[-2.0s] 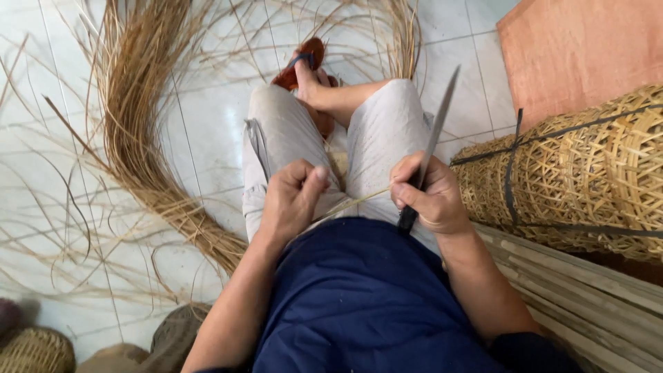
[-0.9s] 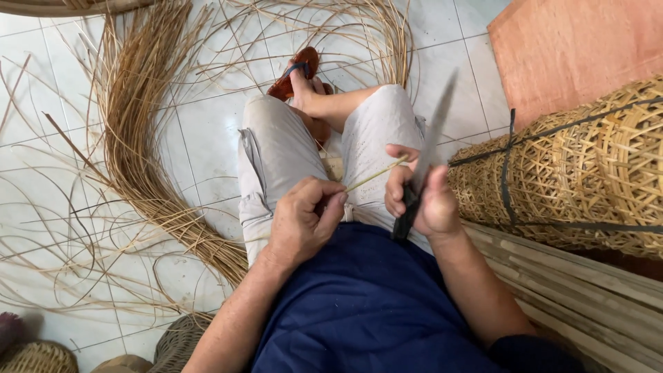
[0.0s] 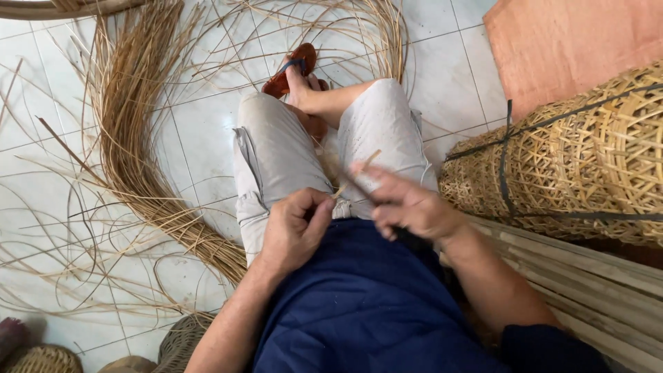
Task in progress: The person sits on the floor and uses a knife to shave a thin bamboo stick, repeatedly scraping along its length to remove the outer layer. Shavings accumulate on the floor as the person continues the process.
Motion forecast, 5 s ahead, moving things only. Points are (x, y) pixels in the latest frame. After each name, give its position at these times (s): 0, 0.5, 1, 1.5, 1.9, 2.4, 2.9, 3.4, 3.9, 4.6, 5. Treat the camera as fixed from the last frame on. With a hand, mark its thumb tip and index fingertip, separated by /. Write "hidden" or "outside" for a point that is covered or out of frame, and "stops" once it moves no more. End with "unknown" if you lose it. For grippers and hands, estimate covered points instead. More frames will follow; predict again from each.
black-handled knife: (369, 197) (369, 195) (384, 181) (396, 168) (435, 129) (362, 190) (362, 199) (353, 201) (434, 128) (346, 202) (351, 195)
thin bamboo stick: (350, 180) (351, 180) (343, 169) (384, 160) (391, 157) (393, 159) (387, 167) (378, 182) (375, 199) (382, 179) (382, 167)
left hand: (329, 202)/(330, 208) (330, 202)/(331, 210) (324, 194)/(323, 198) (331, 201)/(330, 203) (335, 206)/(331, 209) (343, 205)/(343, 208) (341, 203)/(341, 208) (344, 203)/(341, 206) (338, 207)/(334, 206) (340, 204)/(340, 209) (337, 198)/(338, 195)
right hand: (383, 206)/(367, 163) (378, 208)/(359, 163) (391, 201)/(371, 151) (393, 187)/(374, 150) (429, 150)/(410, 120) (373, 209)/(352, 174) (374, 209)/(353, 183) (370, 213)/(349, 180) (427, 156)/(408, 118) (369, 214)/(350, 181) (371, 210)/(351, 175)

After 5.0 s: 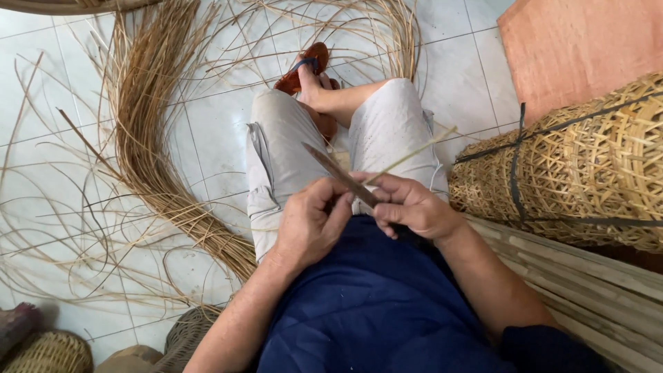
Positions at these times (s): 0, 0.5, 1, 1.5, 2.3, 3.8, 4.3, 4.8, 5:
black-handled knife: (362, 193) (408, 183) (388, 176) (355, 189) (349, 190) (345, 195) (378, 180) (353, 201) (400, 186)
thin bamboo stick: (394, 166) (388, 168) (401, 148) (403, 147) (381, 154) (383, 163) (383, 162) (398, 173) (386, 159)
left hand: (349, 195)/(349, 192) (352, 201)/(353, 200) (353, 196)/(358, 193) (373, 199)/(371, 206) (354, 202)/(349, 202) (358, 208)/(353, 207) (340, 191)/(345, 198) (355, 200)/(354, 205) (350, 202)/(349, 201)
right hand: (381, 208)/(362, 173) (397, 187)/(382, 156) (386, 189)/(369, 146) (364, 207)/(347, 164) (357, 210)/(349, 158) (354, 213)/(342, 163) (379, 196)/(363, 158) (368, 213)/(348, 177) (389, 188)/(371, 151)

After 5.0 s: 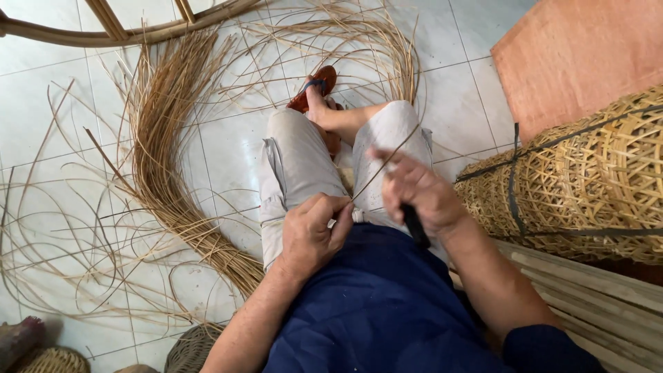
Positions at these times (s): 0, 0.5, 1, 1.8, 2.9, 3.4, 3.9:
black-handled knife: (397, 191) (402, 197) (396, 205) (381, 198) (391, 178) (378, 196) (390, 178)
thin bamboo stick: (383, 166) (383, 164) (415, 157) (403, 150) (409, 139) (417, 145) (413, 148)
right hand: (387, 192)/(370, 159) (398, 192)/(380, 149) (391, 200)/(374, 168) (389, 206)/(371, 172) (392, 194)/(372, 164) (383, 204)/(362, 176) (391, 198)/(369, 164)

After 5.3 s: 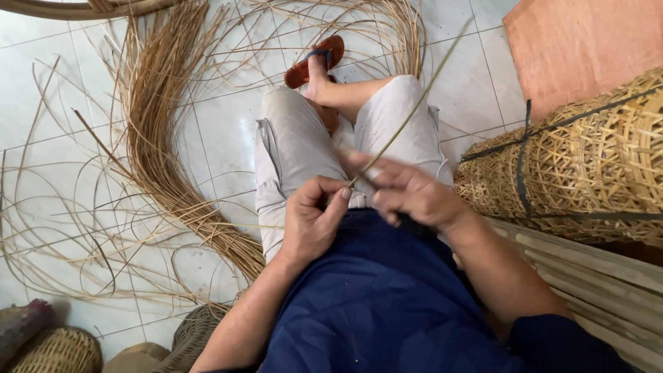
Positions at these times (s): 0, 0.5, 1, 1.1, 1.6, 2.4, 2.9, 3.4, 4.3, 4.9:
black-handled knife: (374, 190) (355, 192) (353, 189) (352, 189) (349, 182) (348, 183) (374, 171) (349, 194) (374, 181) (434, 151)
thin bamboo stick: (411, 114) (448, 109) (394, 126) (393, 126) (391, 123) (402, 122) (406, 117) (420, 129) (429, 144) (425, 132)
left hand: (346, 190)/(348, 191) (365, 183)/(364, 203) (364, 197)/(363, 206) (362, 193)/(365, 198) (356, 193)/(359, 195) (359, 192)/(360, 195) (348, 191)/(357, 176) (363, 202)/(365, 201) (358, 192)/(360, 182) (354, 199)/(353, 196)
right hand: (382, 194)/(362, 155) (370, 211)/(350, 174) (367, 209)/(355, 159) (366, 209)/(354, 159) (362, 203)/(352, 153) (363, 203)/(355, 153) (376, 188)/(365, 146) (358, 211)/(345, 161) (383, 196)/(366, 167) (421, 160)/(404, 125)

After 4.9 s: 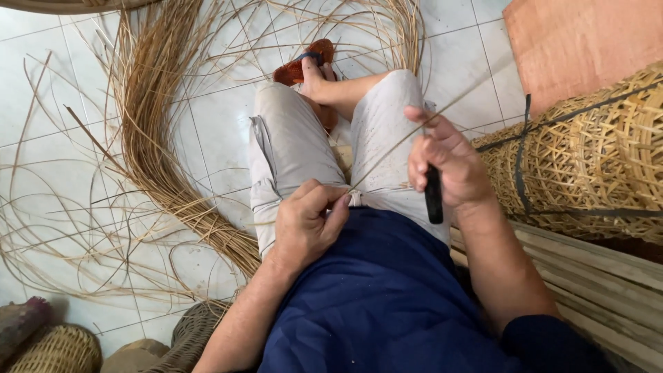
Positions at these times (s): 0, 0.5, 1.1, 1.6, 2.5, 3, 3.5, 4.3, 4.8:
black-handled knife: (429, 147) (351, 191) (417, 153) (373, 172) (350, 197) (406, 167) (406, 164) (404, 160) (383, 168)
thin bamboo stick: (420, 127) (343, 190) (404, 121) (399, 128) (437, 130) (428, 116) (419, 120) (394, 129) (412, 117)
left hand: (348, 197)/(347, 194) (349, 193)/(346, 191) (340, 194)/(341, 201) (343, 196)/(343, 200) (349, 199)/(350, 208) (344, 202)/(345, 208) (345, 195)/(339, 198) (339, 199)/(338, 202) (343, 194)/(347, 195)
right hand: (415, 156)/(398, 121) (375, 198)/(361, 179) (407, 155)/(394, 128) (383, 178)/(367, 150) (370, 206)/(354, 177) (400, 172)/(390, 153) (393, 166)/(375, 138) (396, 159)/(385, 145) (384, 178)/(365, 152)

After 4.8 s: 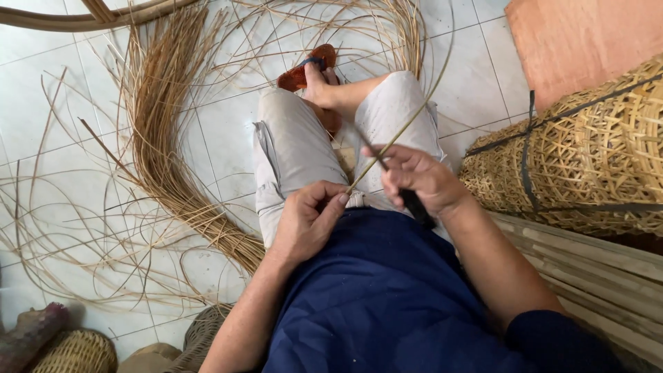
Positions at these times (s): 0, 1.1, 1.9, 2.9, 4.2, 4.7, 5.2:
black-handled knife: (385, 168) (348, 184) (344, 193) (346, 182) (413, 168) (375, 168) (413, 111)
thin bamboo stick: (413, 117) (416, 105) (422, 123) (401, 134) (410, 121) (429, 100) (383, 78)
left hand: (346, 195)/(350, 196) (362, 194)/(361, 197) (364, 195)/(365, 199) (350, 194)/(351, 190) (352, 192)/(355, 188) (342, 152)/(344, 151) (329, 146)/(331, 145)
right hand: (386, 178)/(368, 152) (363, 204)/(347, 162) (358, 208)/(344, 156) (360, 198)/(345, 156) (401, 167)/(382, 128) (382, 172)/(346, 126) (395, 108)/(375, 65)

